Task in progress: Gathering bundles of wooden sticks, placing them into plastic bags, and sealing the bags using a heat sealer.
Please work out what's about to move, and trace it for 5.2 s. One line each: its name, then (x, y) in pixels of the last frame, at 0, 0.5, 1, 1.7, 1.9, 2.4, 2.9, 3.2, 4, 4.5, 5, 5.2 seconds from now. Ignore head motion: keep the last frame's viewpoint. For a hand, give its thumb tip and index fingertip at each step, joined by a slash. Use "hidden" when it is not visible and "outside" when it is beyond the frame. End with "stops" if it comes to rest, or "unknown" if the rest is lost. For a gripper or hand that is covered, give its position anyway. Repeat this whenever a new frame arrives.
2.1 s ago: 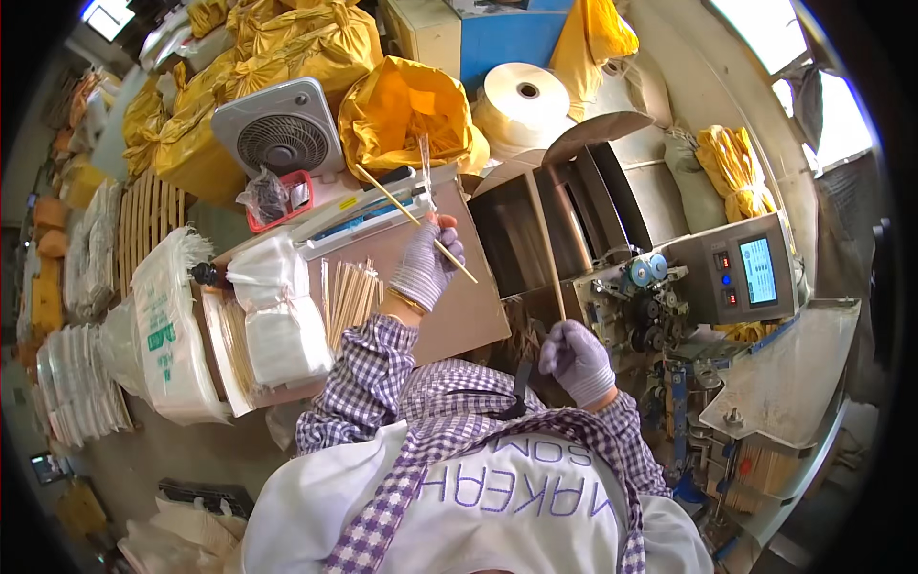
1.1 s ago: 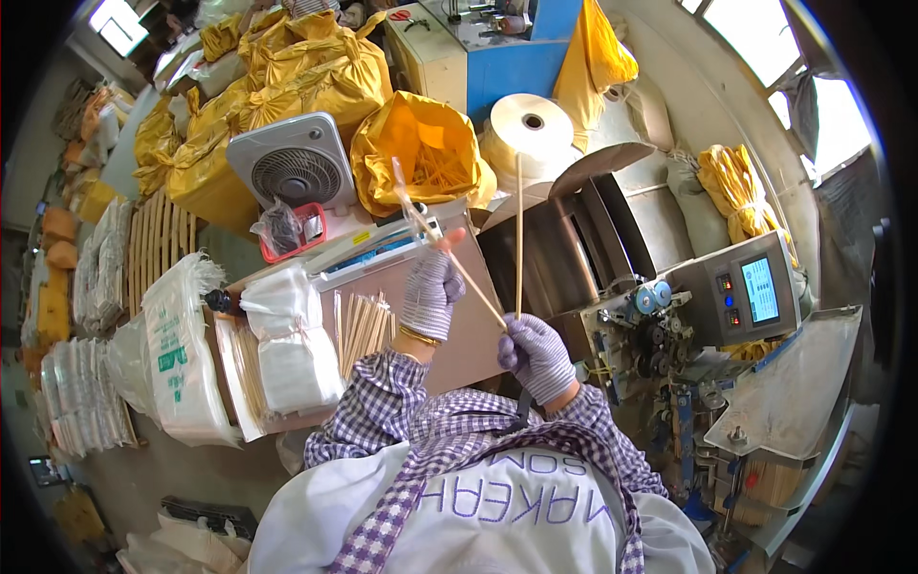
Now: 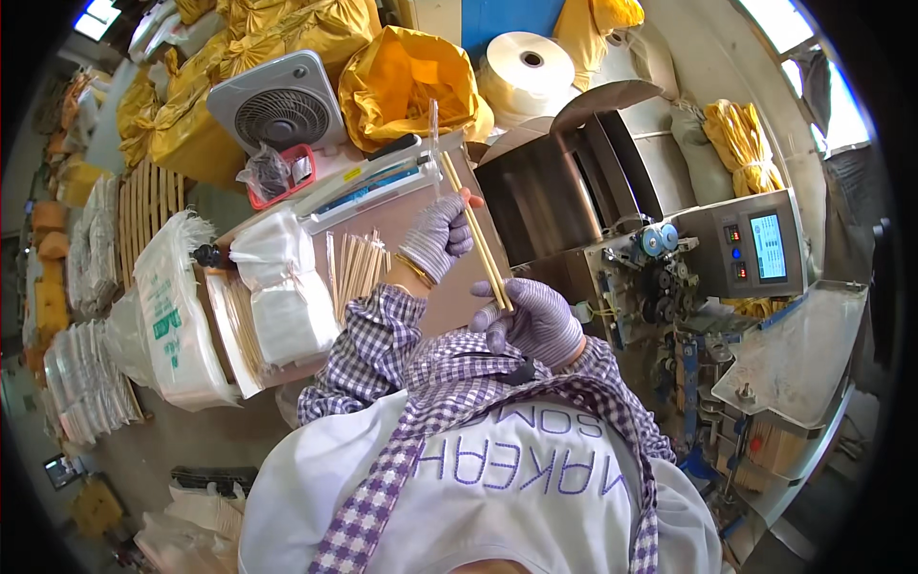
bare wooden chopstick: (472, 231) (561, 303) (551, 349) (595, 317) (671, 347) (806, 409) hidden hidden hidden hidden hidden hidden
bare wooden chopstick: (479, 230) (568, 304) (557, 350) (600, 318) (675, 348) (809, 410) hidden hidden hidden hidden hidden hidden
small clear plastic wrapper: (435, 151) (405, 77) hidden hidden hidden hidden hidden hidden hidden hidden hidden hidden
long clear wrapper strip with chopsticks: hidden hidden hidden hidden hidden (638, 216) (638, 216) (624, 209) (632, 226) (634, 234) (635, 204) (635, 204)
left hand: (464, 191)/(476, 207) (408, 94)/(412, 111) (393, 62)/(385, 73) (479, 275)/(484, 274) (489, 328)/(490, 326) (504, 284)/(506, 280) (582, 223)/(580, 218) (603, 217)/(591, 197) (588, 204)/(585, 200) (596, 222)/(592, 221) (583, 186)/(582, 187) (575, 195)/(572, 195)
right hand: (514, 284)/(477, 295) (552, 363)/(542, 367) (536, 405)/(527, 408) (608, 400)/(603, 396) (790, 460)/(792, 447) (803, 468)/(806, 464) (685, 492)/(689, 484) (545, 457)/(545, 454) (576, 414)/(592, 406) (576, 415)/(588, 411) (567, 416)/(574, 415) (567, 416)/(574, 415)

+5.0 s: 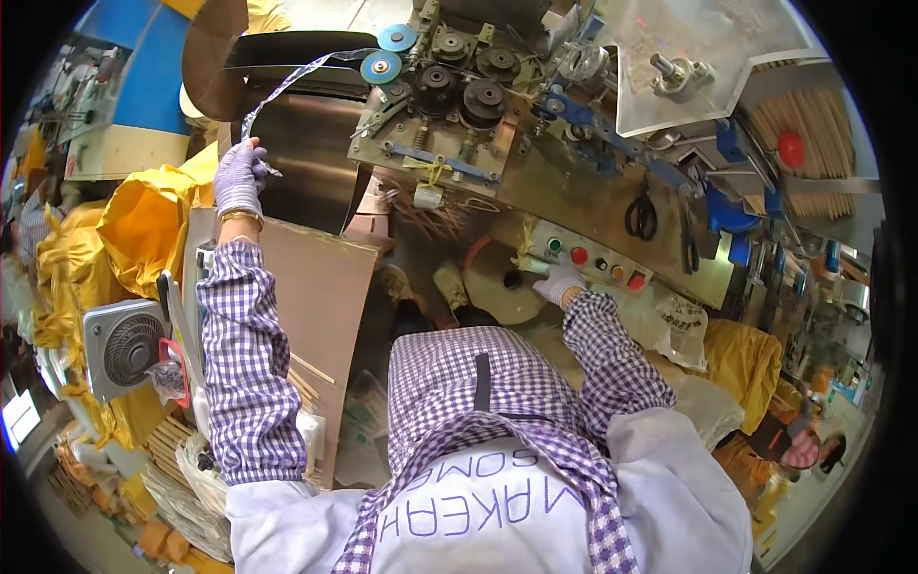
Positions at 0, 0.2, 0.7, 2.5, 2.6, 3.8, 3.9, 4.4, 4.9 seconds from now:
long clear wrapper strip with chopsticks: (291, 80) (282, 86) (273, 136) (177, 262) (175, 268) (299, 399) (284, 405) (285, 434) (277, 448)
wrapped chopstick pair: hidden hidden hidden hidden hidden hidden hidden (224, 216) (210, 201)
left hand: (247, 139)/(255, 136) (248, 157)/(253, 156) (263, 245)/(271, 236) (204, 454)/(208, 453) (203, 469)/(209, 470) (298, 362)/(307, 341) (292, 380)/(295, 349) (291, 425)/(289, 395) (294, 433)/(303, 414)
right hand: (538, 285)/(551, 271) (539, 285)/(551, 272) (541, 286)/(558, 269) (535, 288)/(549, 275) (529, 288)/(543, 275) (305, 340)/(277, 333) (302, 334)/(281, 322) (232, 213)/(217, 229) (215, 219)/(202, 213)

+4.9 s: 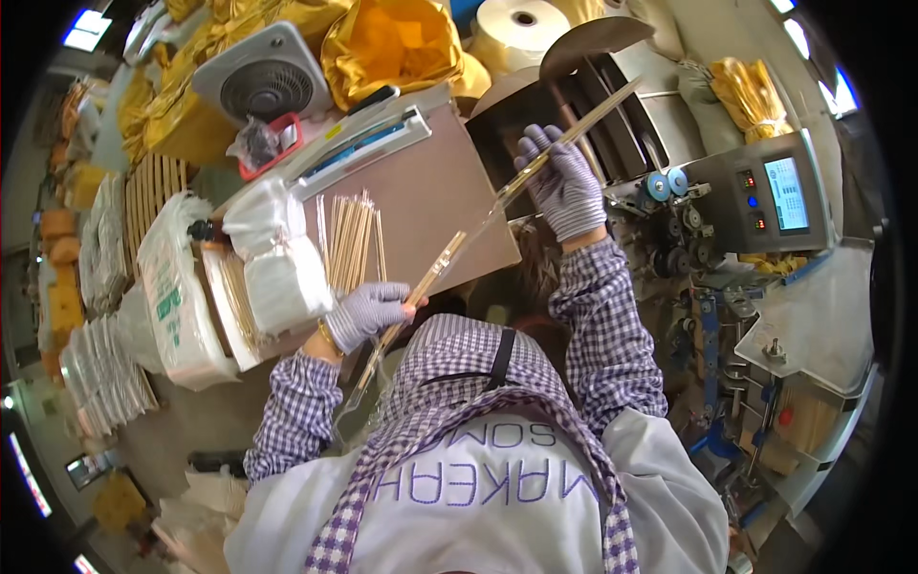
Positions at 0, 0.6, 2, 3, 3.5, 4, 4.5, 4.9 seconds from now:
long clear wrapper strip with chopsticks: (409, 309) (391, 350) hidden hidden hidden hidden hidden hidden
wrapped chopstick pair: (569, 138) (633, 141) hidden hidden hidden hidden hidden hidden
wrapped chopstick pair: hidden hidden hidden hidden hidden hidden (395, 264) (380, 282)
large bundle of wrapped chopsticks: (350, 244) (350, 244) (350, 244) (350, 244) (374, 245) (415, 242) stops
left hand: (415, 311)/(424, 304) (381, 349)/(383, 352) (379, 60)/(366, 48) (374, 294)/(362, 284) (361, 259)/(345, 245) (361, 257)/(359, 247) (375, 284)/(383, 278) (385, 287)/(393, 283)
right hand: (560, 149)/(550, 131) (612, 126)/(612, 124) (525, 287)/(520, 285) (495, 315)/(497, 310) (540, 195)/(547, 191) (522, 197)/(529, 194) (417, 288)/(413, 283) (412, 303)/(403, 306)

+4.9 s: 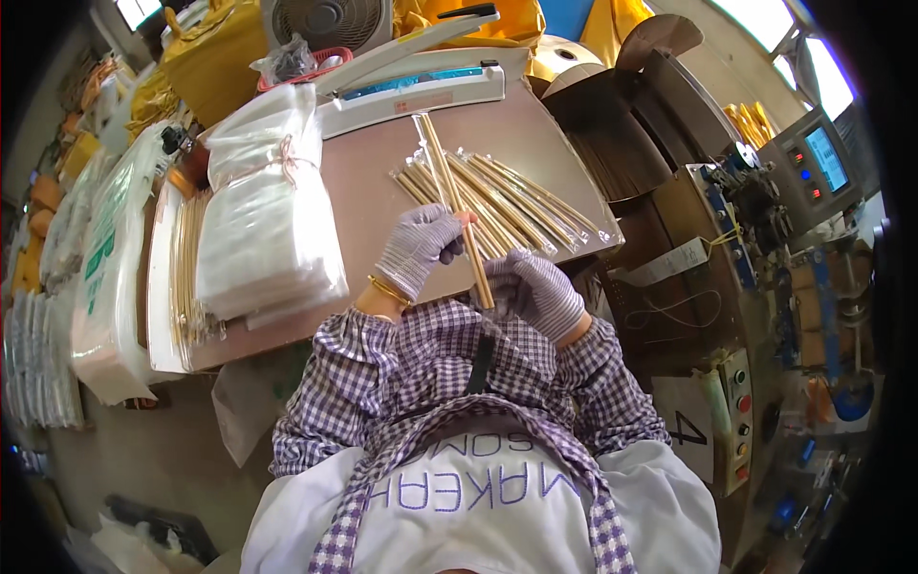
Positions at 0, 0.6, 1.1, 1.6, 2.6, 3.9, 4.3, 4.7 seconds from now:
wrapped chopstick pair: (456, 212) (420, 220) hidden hidden hidden hidden hidden hidden
small bunch of wrapped chopsticks: hidden hidden (188, 254) (202, 235) (315, 189) (369, 239) (367, 250) (357, 258)
few wrapped chopstick pairs: hidden hidden hidden hidden hidden hidden (404, 214) (429, 175)
left hand: (468, 216)/(475, 221) (425, 221)/(414, 213) (173, 255)/(167, 258) (203, 250)/(192, 257) (325, 187)/(331, 177) (374, 240)/(378, 222) (379, 244)/(383, 228) (359, 236)/(370, 219)
right hand: (510, 254)/(486, 268) (515, 237)/(512, 217) (557, 235)/(571, 212) (549, 225)/(559, 209) (375, 238)/(364, 217) (403, 262)/(403, 258) (414, 258)/(403, 261) (435, 212)/(431, 203)

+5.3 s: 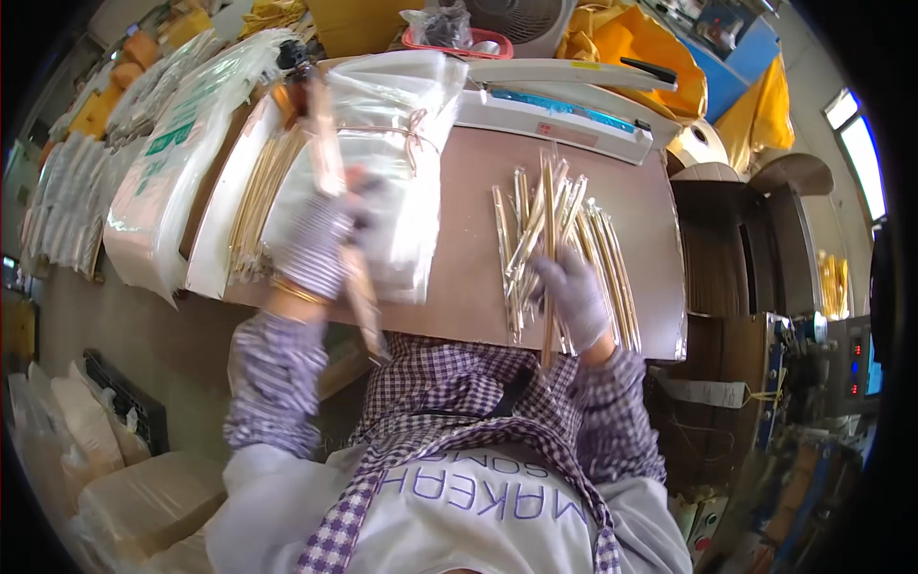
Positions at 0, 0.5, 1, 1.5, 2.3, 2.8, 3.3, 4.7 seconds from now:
large bundle of wrapped chopsticks: (567, 258) (572, 261) (535, 245) (544, 247) (567, 194) (573, 221) (528, 340) (469, 351)
small bunch of wrapped chopsticks: (341, 215) (266, 188) stops
few wrapped chopstick pairs: (549, 255) (570, 240) hidden hidden hidden hidden hidden hidden
handful of wrapped chopsticks: hidden hidden (700, 265) (666, 230) hidden hidden hidden hidden
left hand: (351, 195)/(358, 172) (496, 250)/(483, 202) (540, 258)/(527, 194) (546, 256)/(540, 194) (569, 229)/(559, 178) (569, 282)/(579, 191) (520, 329)/(555, 282) (271, 234)/(289, 240)
right hand: (541, 259)/(545, 242) (632, 300)/(645, 295) (688, 250)/(700, 252) (676, 220)/(670, 216) (585, 214)/(579, 178) (531, 274)/(603, 167) (546, 302)/(585, 190) (428, 280)/(430, 282)

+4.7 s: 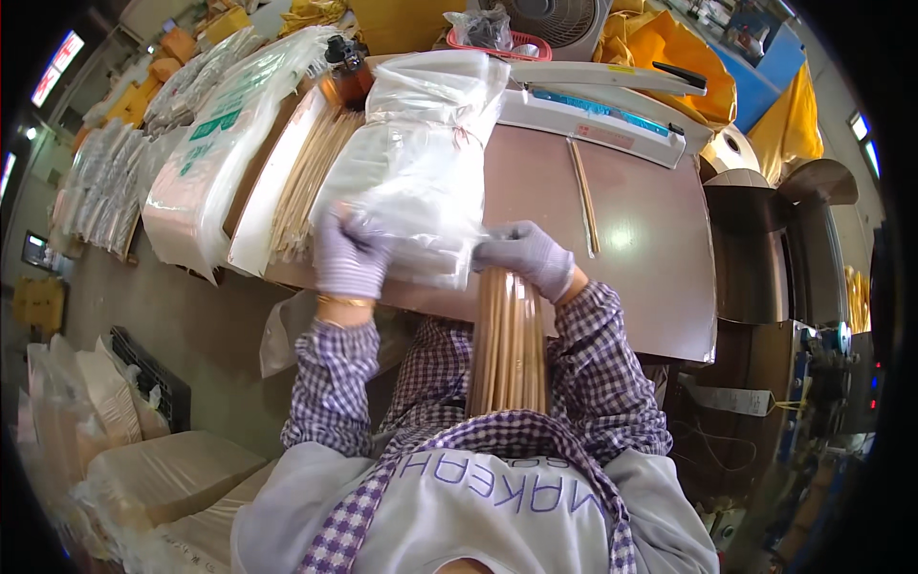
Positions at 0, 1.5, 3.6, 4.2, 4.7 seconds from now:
large bundle of wrapped chopsticks: (509, 337) (524, 209) stops
wrapped chopstick pair: (584, 197) (612, 199) hidden hidden hidden
clear plastic bag: (409, 230) (525, 206) stops
bundle of wrapped chopsticks: hidden (714, 284) (622, 253) (662, 245) (597, 349)
left hand: (331, 206)/(348, 213) (604, 231)/(606, 188) (616, 216)/(595, 208) (640, 289)/(647, 245) (588, 330)/(586, 310)
right hand: (478, 261)/(479, 264) (730, 276)/(739, 289) (637, 223)/(645, 223) (661, 258)/(698, 200) (630, 285)/(615, 283)

